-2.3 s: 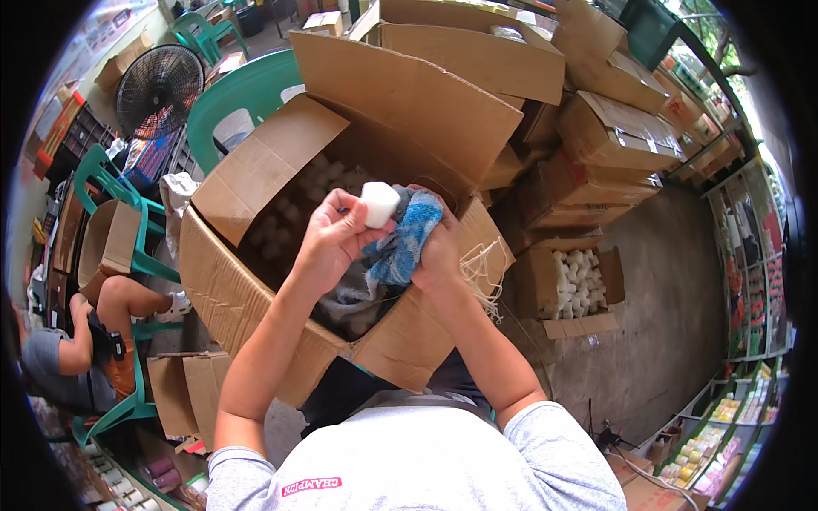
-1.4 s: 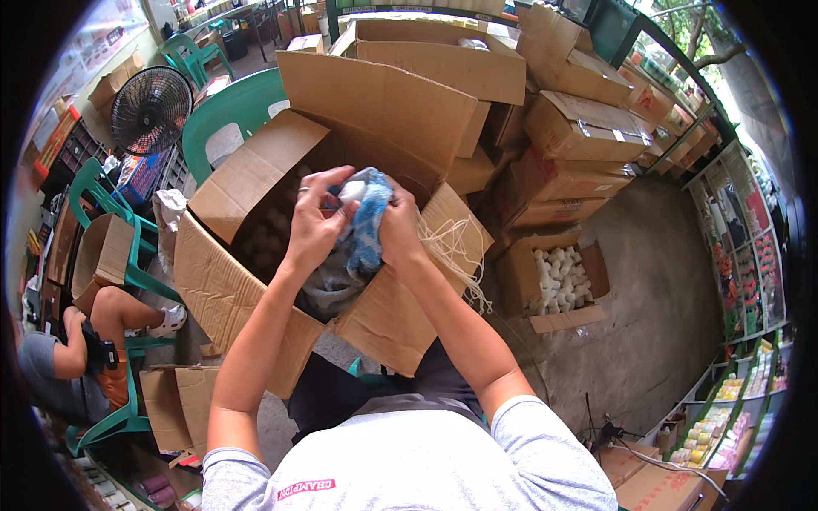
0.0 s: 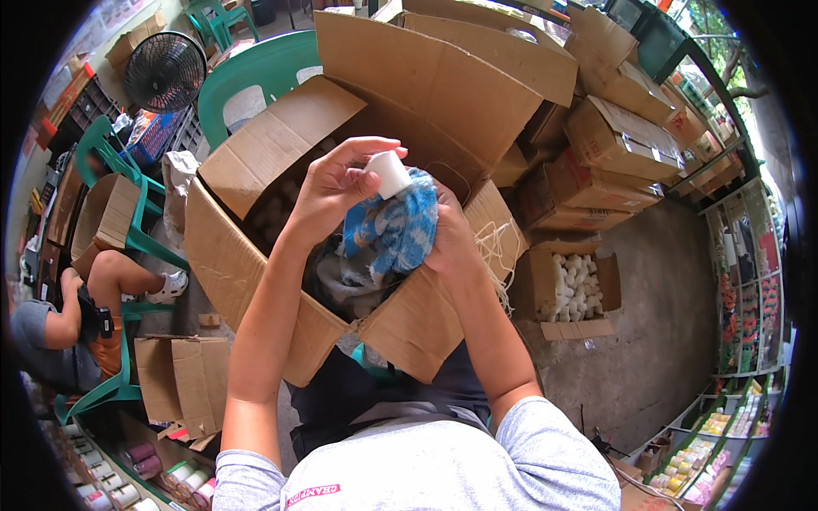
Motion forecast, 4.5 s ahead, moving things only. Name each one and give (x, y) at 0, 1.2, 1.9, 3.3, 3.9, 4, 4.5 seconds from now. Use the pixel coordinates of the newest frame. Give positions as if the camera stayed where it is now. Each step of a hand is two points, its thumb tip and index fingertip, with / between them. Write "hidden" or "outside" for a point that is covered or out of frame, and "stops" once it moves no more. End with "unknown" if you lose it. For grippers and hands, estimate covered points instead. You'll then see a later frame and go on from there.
small white candle: (389, 174) (341, 178) hidden (362, 200) (366, 202) (365, 203) (361, 243)
blue and grey cloth: (391, 230) (384, 261) stops
bundle of wick strings: (493, 255) (485, 212) (490, 104) (514, 235) (515, 239) stops
left hand: (386, 177)/(396, 145) (342, 149)/(346, 149) (486, 230)/(474, 216) (338, 178)/(367, 189) (341, 181)/(369, 189) (340, 180)/(368, 190) (374, 207)/(378, 215)
right hand: (405, 192)/(395, 170) (451, 170)/(450, 170) (494, 79)/(485, 75) (416, 206)/(423, 202) (410, 213)/(415, 208) (411, 213)/(415, 207) (416, 219)/(418, 214)

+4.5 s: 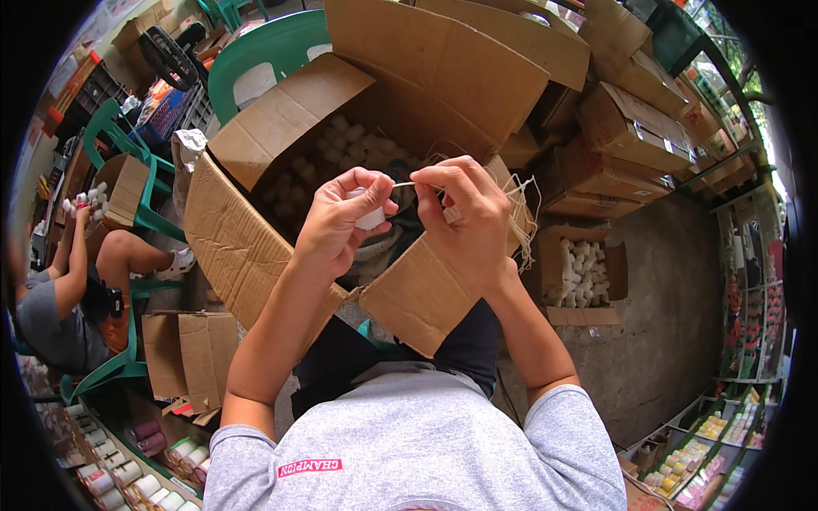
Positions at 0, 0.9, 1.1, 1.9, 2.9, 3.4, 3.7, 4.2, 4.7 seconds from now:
small white candle: (368, 212) (367, 186) (366, 184) (366, 184) (394, 197) (391, 229) (400, 232) (394, 232) (387, 227)
bundle of wick strings: (518, 212) (504, 199) (503, 198) (500, 199) (532, 208) (527, 225) (518, 230) stops
left hand: (382, 177)/(385, 185) (337, 159)/(361, 155) (337, 159)/(362, 155) (346, 171)/(349, 143) (413, 201)/(390, 155) (398, 181)/(404, 190) (410, 193)/(410, 194) (402, 199)/(407, 195) (411, 202)/(409, 198)
right hand: (423, 190)/(424, 184) (411, 221)/(425, 226) (411, 220)/(420, 225) (391, 211)/(407, 203) (423, 165)/(417, 159) (419, 197)/(427, 194) (429, 208)/(435, 202) (419, 205)/(428, 198) (423, 198)/(424, 193)

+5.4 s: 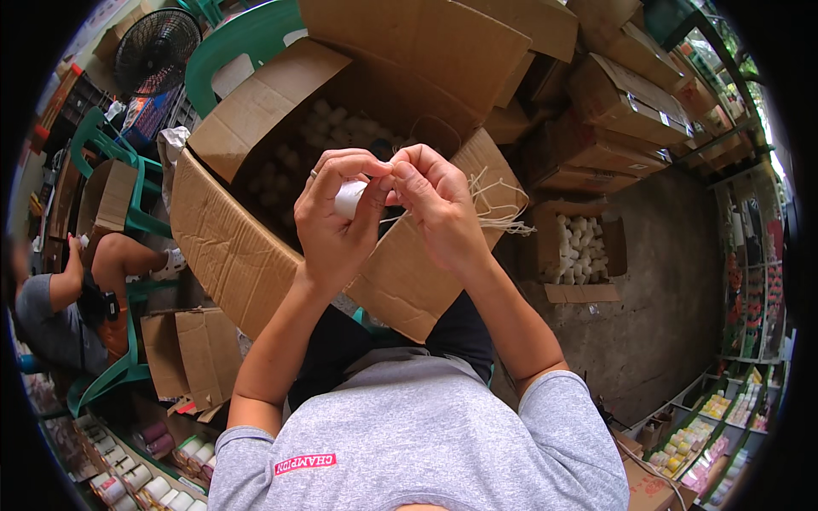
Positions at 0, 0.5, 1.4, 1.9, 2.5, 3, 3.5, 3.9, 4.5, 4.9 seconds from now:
small white candle: (350, 199) (357, 201) (330, 105) (291, 121) (322, 176) (325, 177) (299, 154) (307, 148) (327, 156) (263, 139)
bundle of wick strings: (493, 208) (496, 210) (505, 189) (449, 186) (452, 199) (452, 193) (470, 211) (478, 201) (479, 201) (490, 199)
blue-handled scissors: hidden hidden hidden hidden hidden (375, 106) (372, 106) (380, 138) (385, 140) (406, 163)
left hand: (389, 175)/(380, 169) (391, 179)/(381, 174) (290, 49)/(312, 51) (265, 126)/(299, 112) (291, 171)/(336, 158) (313, 181)/(337, 153) (275, 153)/(307, 138) (285, 148)/(307, 129) (306, 155)/(325, 141) (245, 139)/(275, 122)
right hand: (400, 161)/(387, 171) (395, 177)/(399, 177) (369, 126)/(377, 121) (401, 130)/(387, 128) (427, 181)/(419, 164) (394, 114)/(386, 95) (344, 147)/(357, 100) (341, 170)/(368, 133) (354, 168)/(377, 135) (377, 189)/(394, 157)

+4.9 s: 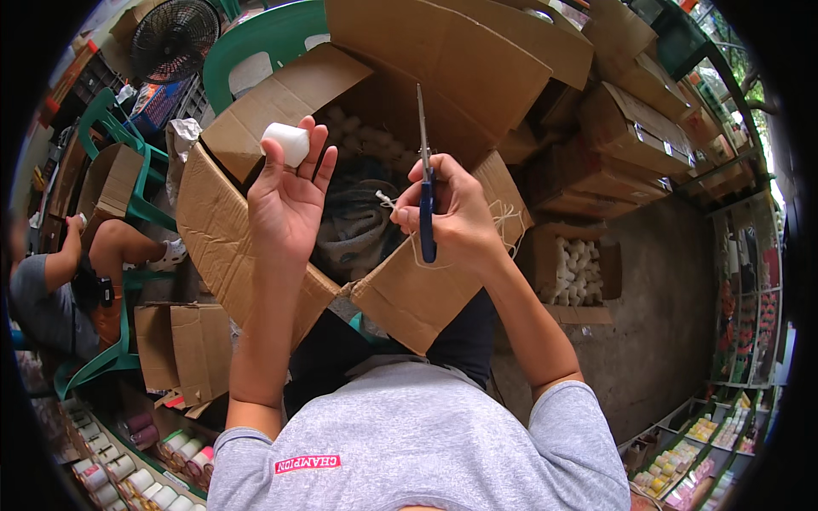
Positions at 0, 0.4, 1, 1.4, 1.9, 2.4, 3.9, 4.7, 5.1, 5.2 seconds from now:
small white candle: (286, 143) (366, 209) (378, 213) (361, 233) (353, 193) (356, 191) (393, 218) (388, 217) (380, 209) (378, 207)
bundle of wick strings: (504, 224) (511, 220) (505, 214) (490, 245) (505, 230) (505, 232) (458, 235) (430, 237) (440, 251) (451, 256)
blue-handled scissors: (426, 181) (428, 176) (441, 223) (401, 156) hidden hidden hidden hidden hidden hidden
left hand: (269, 141)/(298, 127) (387, 179)/(389, 180) (401, 188)/(389, 196) (379, 194)/(382, 201) (313, 163)/(354, 159) (316, 169)/(366, 170) (406, 223)/(394, 192) (412, 195)/(412, 198) (397, 204)/(398, 203) (399, 199)/(397, 201)
right hand: (396, 205)/(414, 175) (406, 199)/(417, 163) (429, 267)/(434, 208) (408, 183)/(419, 158) (403, 218)/(406, 213) (410, 231)/(418, 230) (442, 166)/(452, 160) (433, 212)/(440, 208) (416, 208)/(420, 199) (412, 204)/(418, 194)

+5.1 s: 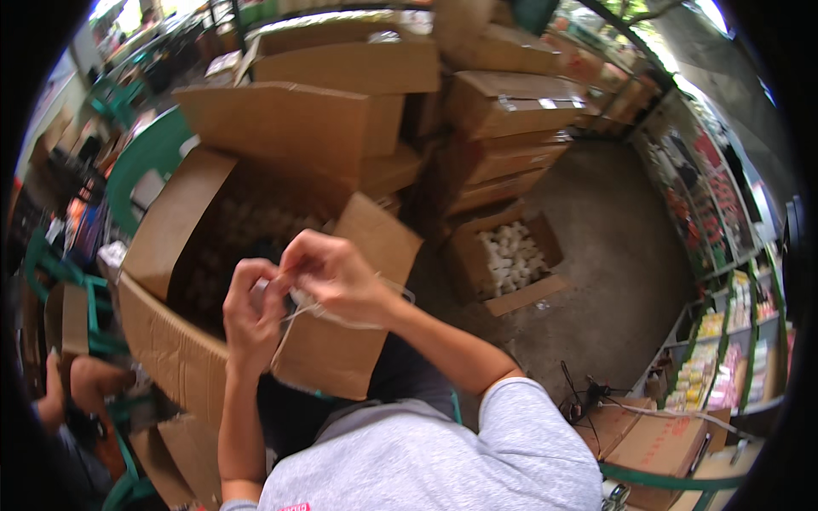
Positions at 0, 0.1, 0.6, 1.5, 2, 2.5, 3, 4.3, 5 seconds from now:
small white candle: (262, 291) (259, 290) (251, 301) (251, 304) (250, 305) (245, 305) (256, 317) (215, 288) (225, 315)
bundle of wick strings: (326, 307) (336, 308) (361, 302) (329, 321) (309, 324) (300, 323) (293, 323) (332, 326) (307, 319)
left hand: (277, 281)/(276, 279) (275, 277)/(273, 278) (273, 280)/(263, 284) (253, 279)/(253, 285) (255, 285)/(256, 277) (249, 285)/(255, 284) (231, 287)/(251, 293) (201, 295)/(212, 263) (214, 324)/(228, 286)
right hand: (291, 279)/(289, 270) (284, 277)/(286, 267) (276, 279)/(280, 278) (259, 287)/(266, 284) (260, 289)/(268, 287) (259, 293)/(268, 291) (258, 299)/(264, 303) (304, 313)/(296, 308) (311, 276)/(311, 270)

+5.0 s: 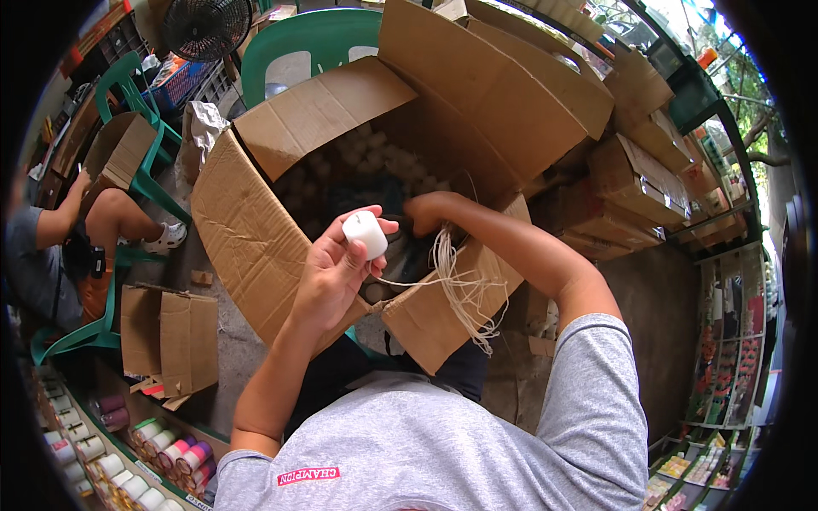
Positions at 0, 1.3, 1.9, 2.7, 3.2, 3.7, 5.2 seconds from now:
small white candle: (364, 235) (408, 229) (401, 230) (404, 232) (378, 183) (378, 199) hidden
bundle of wick strings: (458, 284) (438, 306) (436, 302) (439, 306) (460, 260) (458, 256) (404, 279)
blue-handled scissors: hidden (535, 214) (580, 211) (492, 211) (424, 258) (423, 254) hidden
left hand: (358, 239)/(376, 208) (417, 242)/(418, 216) (411, 245)/(414, 219) (418, 245)/(412, 212) (372, 192)/(374, 157) (370, 211)/(373, 182) (313, 166)/(323, 157)
right hand: (420, 235)/(419, 229) (493, 249)/(516, 172) (506, 234)/(530, 178) (455, 236)/(471, 185) (446, 260)/(392, 272) (440, 253)/(405, 265) (475, 179)/(463, 169)

